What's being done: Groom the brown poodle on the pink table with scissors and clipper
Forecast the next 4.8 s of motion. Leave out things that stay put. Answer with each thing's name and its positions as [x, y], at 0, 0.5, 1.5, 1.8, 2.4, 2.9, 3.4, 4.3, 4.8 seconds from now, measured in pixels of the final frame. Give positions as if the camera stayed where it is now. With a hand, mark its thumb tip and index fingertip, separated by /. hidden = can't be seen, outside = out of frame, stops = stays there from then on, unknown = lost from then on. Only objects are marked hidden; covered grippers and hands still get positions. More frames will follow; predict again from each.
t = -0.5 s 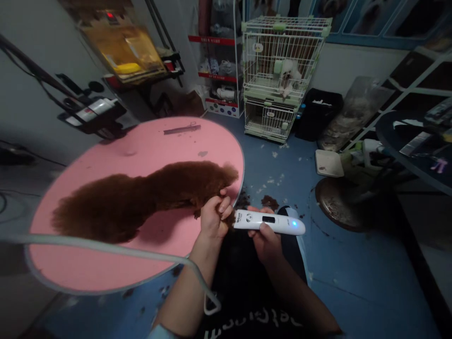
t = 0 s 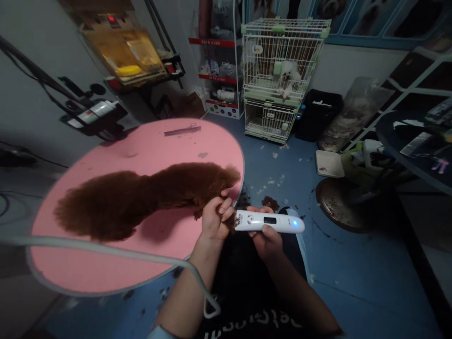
white electric pet clipper: [269, 222] [272, 249] [258, 252] [254, 240] [283, 235] [268, 243] [256, 234] [274, 225] [268, 217]
brown poodle: [148, 197] [148, 195] [158, 196] [159, 193] [159, 191] [148, 196] stops
left hand: [226, 202]/[221, 196] [229, 199]/[224, 194] [234, 196]/[233, 191] [237, 193]/[238, 190] [243, 195]/[240, 196] [241, 191]/[236, 192] [238, 185]/[236, 192] [238, 186]/[239, 188] [238, 187]/[239, 193]
right hand: [264, 225]/[262, 212] [257, 249]/[266, 236] [243, 255]/[250, 235] [237, 251]/[237, 231] [273, 233]/[273, 218] [252, 245]/[264, 222] [240, 240]/[255, 215] [260, 225]/[268, 209] [256, 221]/[265, 203]

